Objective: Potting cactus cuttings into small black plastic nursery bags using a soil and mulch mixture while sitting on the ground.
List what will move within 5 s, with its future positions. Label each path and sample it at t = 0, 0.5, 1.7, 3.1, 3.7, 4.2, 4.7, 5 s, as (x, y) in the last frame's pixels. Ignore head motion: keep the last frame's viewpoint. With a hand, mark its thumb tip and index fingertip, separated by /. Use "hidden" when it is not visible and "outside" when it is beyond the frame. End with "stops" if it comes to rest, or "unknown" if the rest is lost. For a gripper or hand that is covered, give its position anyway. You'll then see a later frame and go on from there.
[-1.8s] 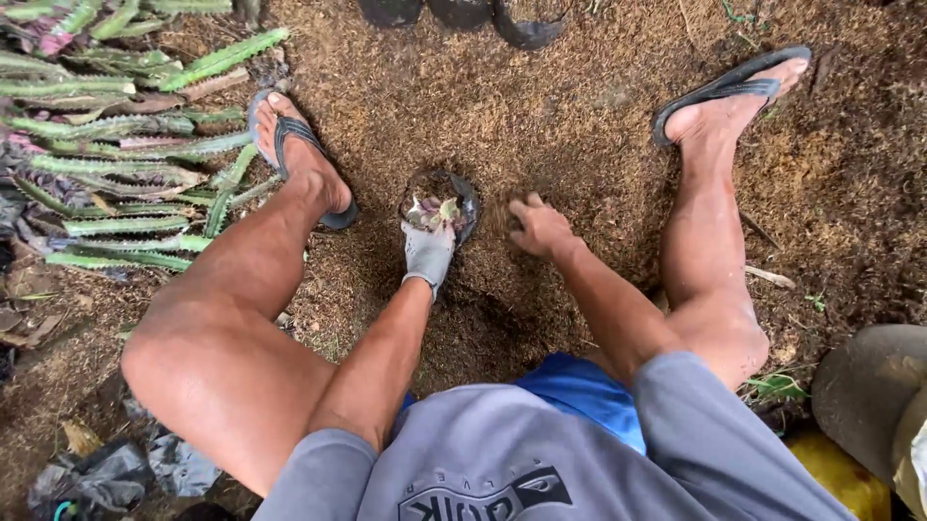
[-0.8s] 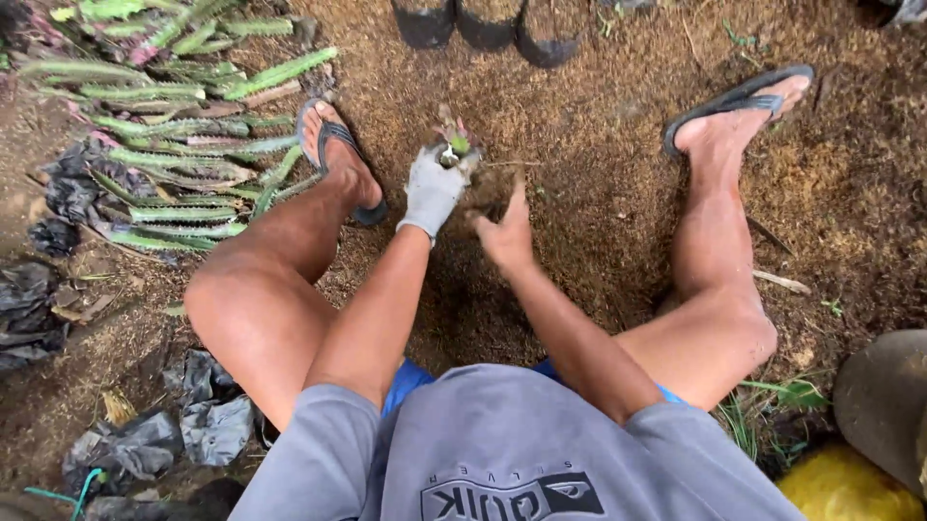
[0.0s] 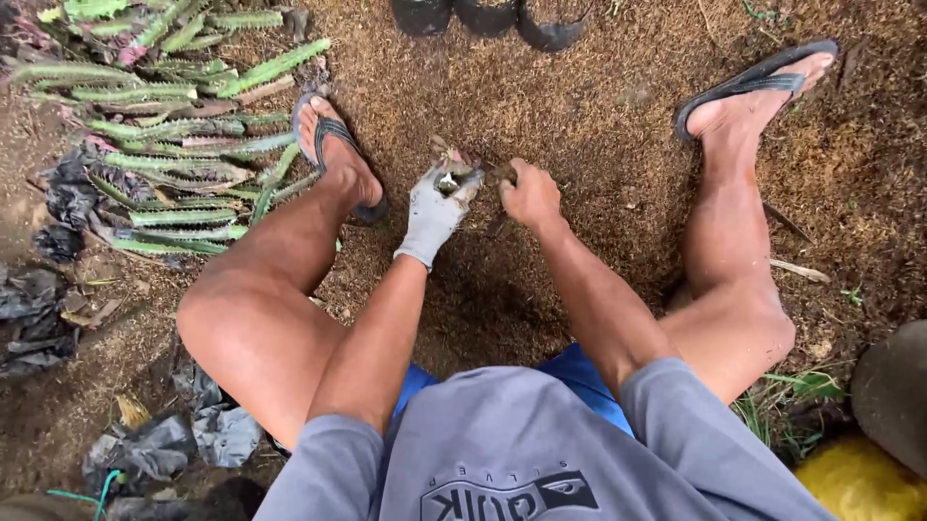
black plastic nursery bag with cactus cuttings: (462, 179) (469, 178) (474, 186) (474, 198) (472, 214) (472, 207) (475, 200) (479, 201)
left hand: (480, 166)/(466, 161) (501, 181)/(476, 157) (478, 202)/(470, 190) (465, 197)/(458, 181) (442, 214)/(449, 202) (468, 227)/(442, 221) (465, 228)/(467, 224) (478, 234)/(469, 225)
right hand: (499, 184)/(508, 175) (495, 195)/(505, 175) (484, 214)/(507, 186) (492, 170)/(487, 168) (517, 188)/(523, 184) (547, 290)/(552, 258) (513, 230)/(519, 204) (508, 261)/(498, 244)

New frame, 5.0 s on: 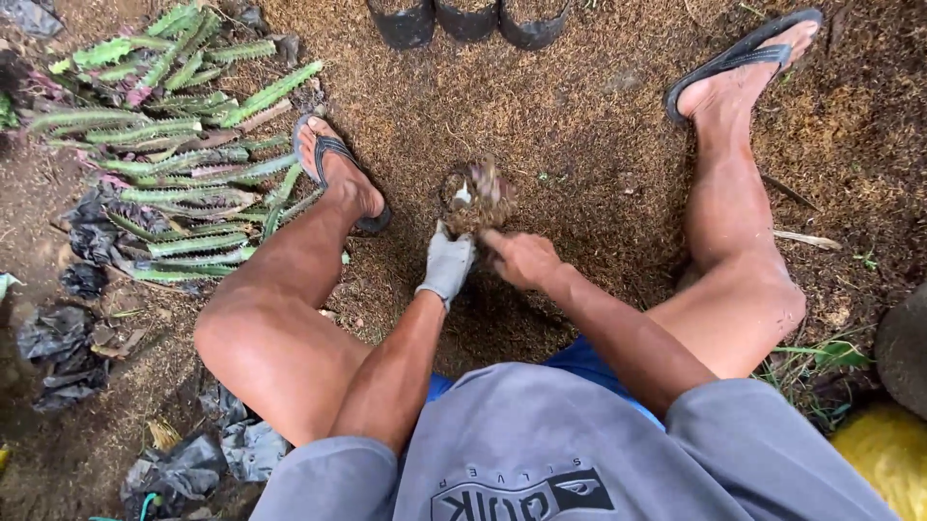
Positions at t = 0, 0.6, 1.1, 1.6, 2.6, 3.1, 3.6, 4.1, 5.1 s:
left hand: (475, 231)/(466, 225) (447, 226)/(437, 222) (445, 213)/(441, 206) (452, 196)/(442, 186) (453, 198)/(455, 183) (463, 221)/(452, 197) (447, 211)/(443, 214) (452, 208)/(477, 220) (433, 205)/(436, 208)
right hand: (504, 253)/(494, 238) (499, 191)/(500, 189) (519, 192)/(511, 196) (495, 195)/(493, 176) (486, 185)/(478, 164) (514, 197)/(514, 172) (494, 201)/(500, 192) (499, 214)/(502, 187) (474, 190)/(479, 171)

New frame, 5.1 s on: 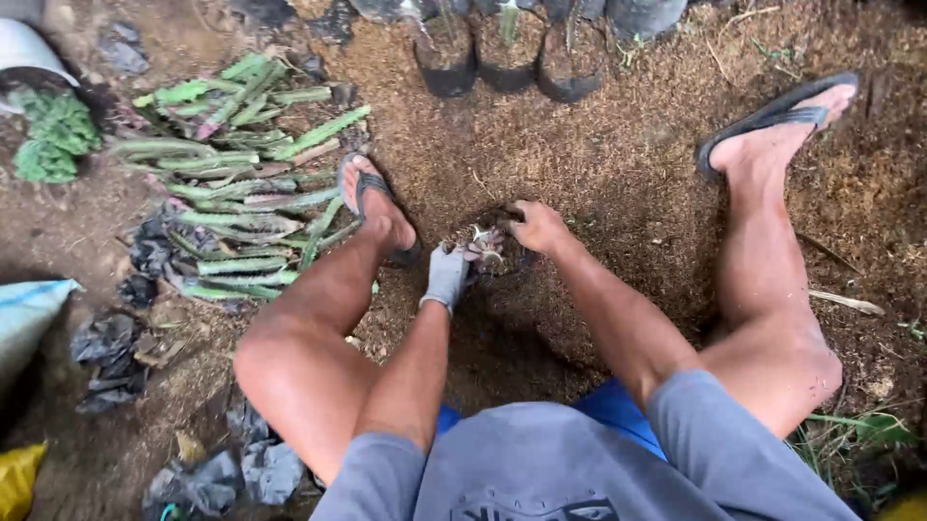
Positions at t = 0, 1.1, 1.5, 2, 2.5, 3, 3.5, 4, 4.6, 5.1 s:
black plastic nursery bag with cactus cuttings: (492, 247) (497, 242) (498, 253) (494, 218) (517, 232) (509, 247) (507, 255) (513, 244) stops
left hand: (465, 239)/(468, 243) (477, 231)/(482, 240) (475, 246)/(468, 237) (448, 213)/(500, 199) (475, 204)/(512, 201) (483, 238)/(473, 232) (483, 245)/(476, 256) (487, 289)/(477, 288) (513, 304)/(511, 283) (514, 299)/(505, 280)
right hand: (506, 230)/(512, 212) (509, 245)/(514, 219) (526, 234)/(525, 228) (586, 191)/(564, 218) (594, 167)/(550, 177) (533, 250)/(539, 236) (540, 248)/(538, 242) (578, 333)/(583, 294) (545, 245)/(568, 235) (551, 275)/(546, 259)

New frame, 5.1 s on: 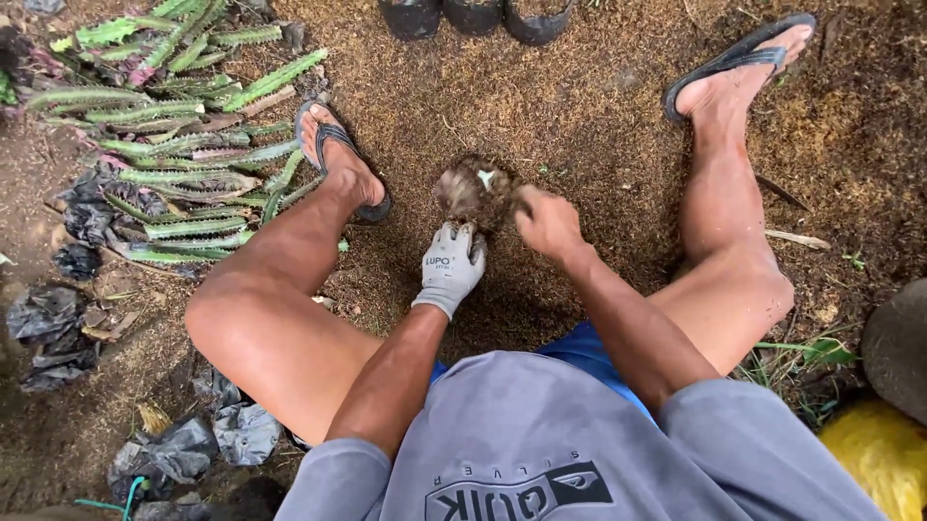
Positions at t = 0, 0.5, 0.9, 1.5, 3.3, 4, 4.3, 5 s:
left hand: (481, 245)/(470, 227) (493, 243)/(478, 223) (454, 215)/(430, 219) (453, 218)/(460, 229) (465, 208)/(462, 211) (445, 197)/(449, 186) (444, 189)/(449, 189) (450, 189)/(454, 181)
right hand: (516, 216)/(510, 202) (507, 207)/(501, 190) (495, 236)/(482, 200) (491, 231)/(489, 217) (554, 233)/(561, 213) (504, 199)/(510, 170) (503, 173)/(503, 164) (497, 198)/(496, 175)

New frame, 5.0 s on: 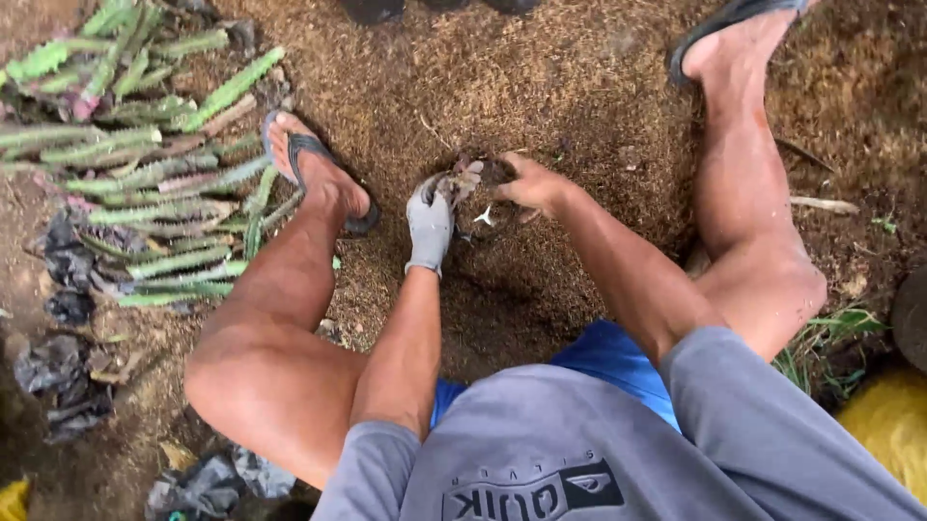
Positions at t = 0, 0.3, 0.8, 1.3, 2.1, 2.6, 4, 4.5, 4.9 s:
left hand: (443, 190)/(447, 180) (447, 201)/(452, 185) (466, 201)/(450, 182) (473, 180)/(463, 167) (452, 192)/(443, 175) (469, 200)/(446, 194) (496, 204)/(476, 211) (502, 239)/(484, 220) (460, 210)/(437, 187)
right hand: (493, 201)/(490, 172) (488, 214)/(492, 184) (480, 207)/(491, 175) (493, 178)/(497, 156) (481, 199)/(492, 170) (491, 203)/(502, 174) (504, 207)/(513, 179) (509, 184)/(513, 170) (511, 213)/(514, 189)

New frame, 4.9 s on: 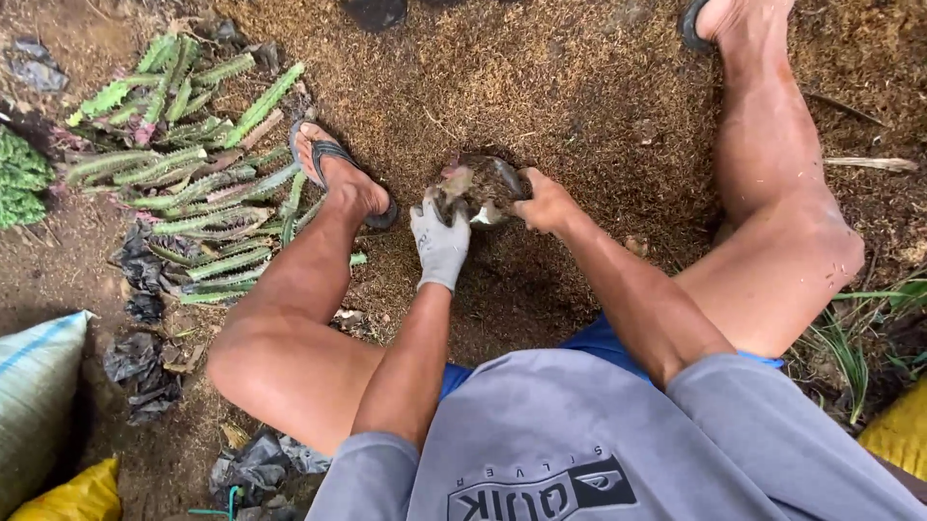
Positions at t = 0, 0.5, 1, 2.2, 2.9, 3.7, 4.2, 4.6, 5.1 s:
left hand: (463, 205)/(440, 184) (458, 186)/(452, 172) (487, 192)/(470, 176) (462, 213)/(446, 197) (463, 238)/(456, 220) (472, 248)/(465, 229) (488, 258)/(481, 229) (475, 241)/(466, 237) (439, 207)/(436, 215)
right hand: (513, 203)/(517, 179) (497, 175)/(499, 165) (490, 195)/(494, 169) (509, 196)/(508, 172) (506, 215)/(500, 202) (522, 234)/(517, 223) (522, 246)/(507, 230) (520, 224)/(509, 213) (516, 210)/(509, 197)

